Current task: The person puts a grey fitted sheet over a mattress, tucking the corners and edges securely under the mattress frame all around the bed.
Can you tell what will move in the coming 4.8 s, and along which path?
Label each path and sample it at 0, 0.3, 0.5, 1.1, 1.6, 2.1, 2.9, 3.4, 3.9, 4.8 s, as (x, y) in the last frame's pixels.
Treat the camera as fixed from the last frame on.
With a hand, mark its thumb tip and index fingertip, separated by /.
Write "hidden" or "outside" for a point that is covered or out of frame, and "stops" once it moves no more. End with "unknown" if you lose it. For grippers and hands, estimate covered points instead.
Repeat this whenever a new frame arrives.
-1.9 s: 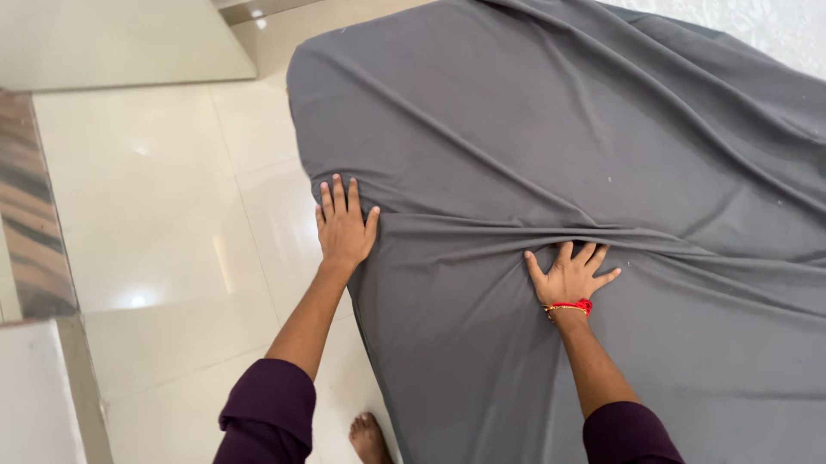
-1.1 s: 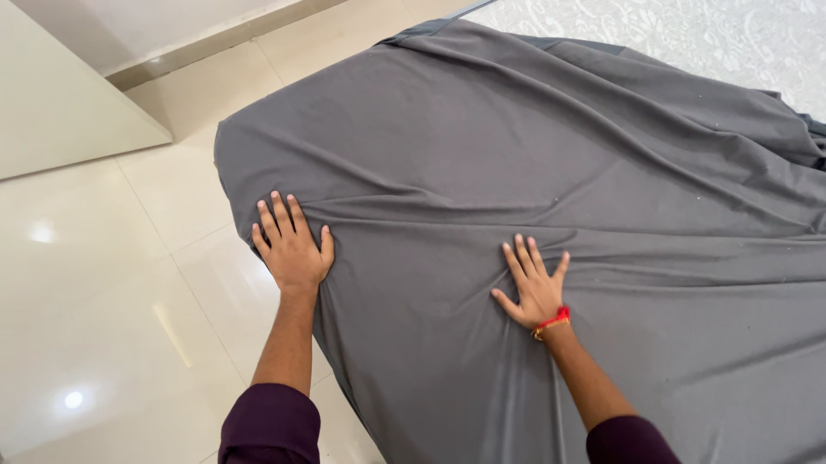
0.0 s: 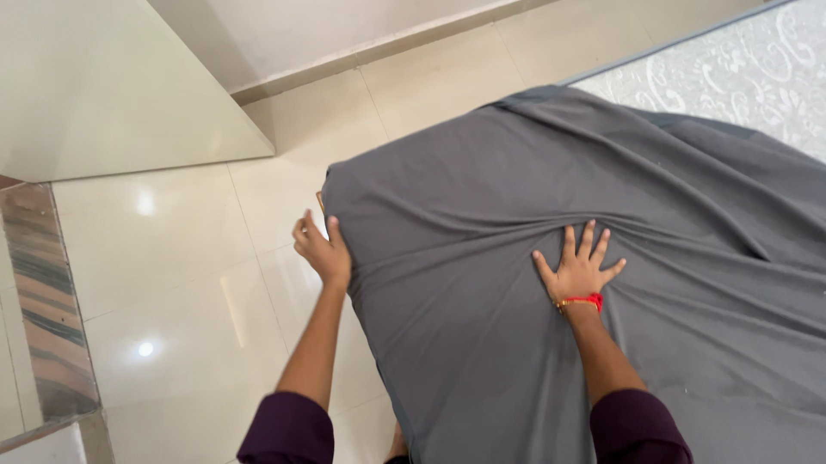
grey fitted sheet: (587, 284) (598, 255) (592, 247) (611, 234) (640, 235) (692, 249) (815, 297) outside (815, 279) outside
left hand: (336, 219)/(317, 210) (325, 179)/(325, 186) (326, 164)/(325, 175) (349, 139)/(340, 159) (448, 115)/(433, 116) (455, 113)/(439, 118) (600, 67)/(591, 57) (630, 50)/(639, 33) (737, 68)/(728, 62) outside
right hand: (534, 254)/(570, 227) (536, 252)/(571, 226) (535, 248)/(570, 223) (545, 204)/(588, 183) (547, 171)/(592, 166) (558, 172)/(611, 167) (579, 173)/(632, 170) (588, 163)/(635, 157) (589, 170)/(628, 167) outside

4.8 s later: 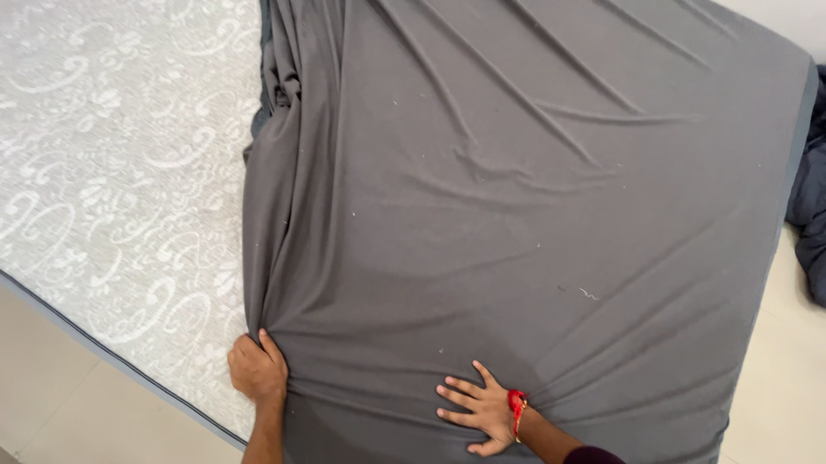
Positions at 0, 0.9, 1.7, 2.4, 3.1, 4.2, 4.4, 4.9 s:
grey fitted sheet: (516, 213) (469, 215) (468, 227) (426, 231) (412, 233) (399, 248) (400, 256) (410, 258)
left hand: (264, 331)/(252, 340) (189, 376)/(181, 390) (266, 315)/(259, 315) (379, 352)/(379, 342) (406, 359)/(406, 350) (399, 403)/(397, 366) (395, 402)/(399, 355) (333, 338)/(331, 298)
right hand: (470, 445)/(440, 410) (398, 317)/(406, 297) (414, 323)/(427, 294) (541, 386)/(560, 381) outside outside outside (525, 429)/(557, 410)

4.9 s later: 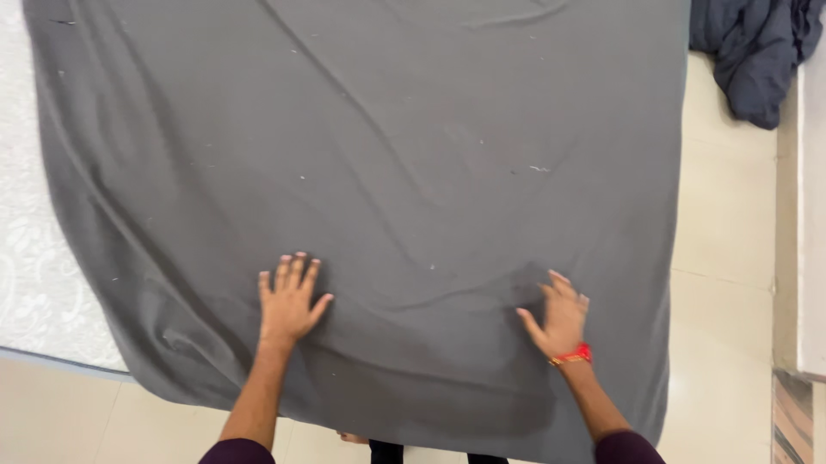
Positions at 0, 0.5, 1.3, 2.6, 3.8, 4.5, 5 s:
grey fitted sheet: (374, 200) (423, 177) (434, 142) (427, 107) (307, 118) (306, 108) (283, 98)
left hand: (330, 297)/(314, 263) (288, 294)/(264, 275) (250, 275)/(212, 275) (223, 252)/(232, 254) (99, 332)/(107, 332) (137, 284)/(149, 285) (101, 303)/(114, 312)
right hand: (524, 312)/(546, 286) (367, 264)/(382, 222) (402, 268)/(420, 230) (439, 277)/(456, 241) (160, 309)/(158, 297) (165, 326)/(170, 298) (166, 267)/(170, 227)

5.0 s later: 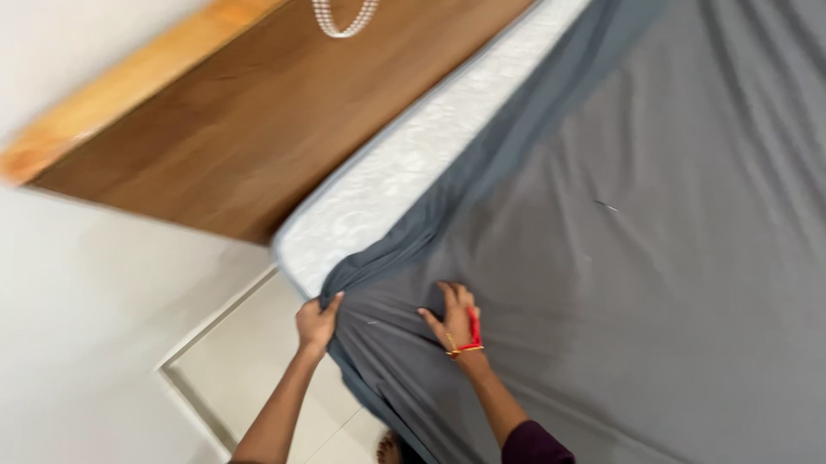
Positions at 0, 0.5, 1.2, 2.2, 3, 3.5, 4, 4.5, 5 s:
grey fitted sheet: (619, 251) (589, 234) (593, 222) (588, 217) (589, 222) (589, 219) (586, 220) (585, 216) (581, 211)
left hand: (338, 295)/(335, 304) (351, 304)/(342, 303) (382, 272)/(375, 271) (324, 244)/(308, 265) (340, 265)/(333, 270) (334, 266)/(337, 266) (330, 267)/(327, 268) (328, 272)/(328, 268) (344, 256)/(341, 239)
right hand: (418, 313)/(439, 280) (407, 319)/(432, 277) (428, 258)/(438, 230) (377, 227)/(367, 198) (371, 267)/(371, 230) (362, 263)/(366, 222) (353, 238)/(361, 221) (366, 250)/(360, 224) (356, 246)/(362, 224)

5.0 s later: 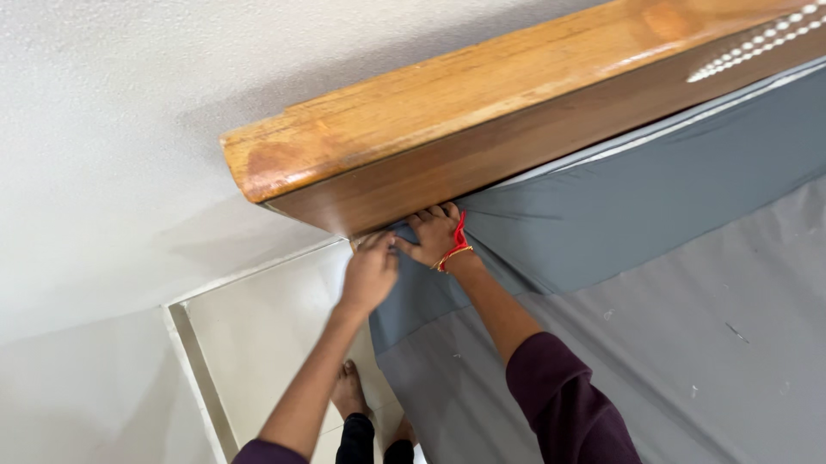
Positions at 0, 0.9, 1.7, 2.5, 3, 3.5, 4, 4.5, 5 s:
grey fitted sheet: (658, 303) (688, 295) (687, 302) (682, 311) (693, 299) (694, 287) (702, 288) (697, 308) (700, 310)
left hand: (387, 252)/(389, 233) (423, 247)/(408, 224) (419, 246)/(397, 224) (444, 237)/(443, 207) (468, 245)/(476, 203) (456, 263)/(466, 222) stops
right hand: (400, 245)/(412, 222) (528, 190)/(536, 177) (487, 206)/(496, 186) (495, 228)/(535, 196) (552, 190)/(566, 166) (583, 158)/(589, 155) (554, 191)/(558, 167) (551, 173)/(555, 168) (548, 176)/(554, 164)

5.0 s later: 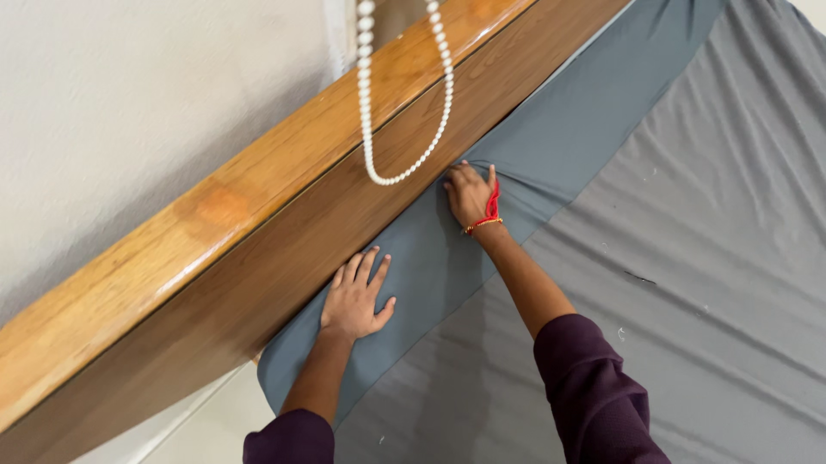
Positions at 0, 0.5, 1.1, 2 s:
left hand: (392, 299)/(386, 258) (383, 308)/(378, 265) (380, 318)/(375, 274) (375, 333)/(370, 291)
right hand: (449, 186)/(450, 172) (439, 184)/(443, 177) (517, 165)/(538, 174) (490, 169)/(495, 148)

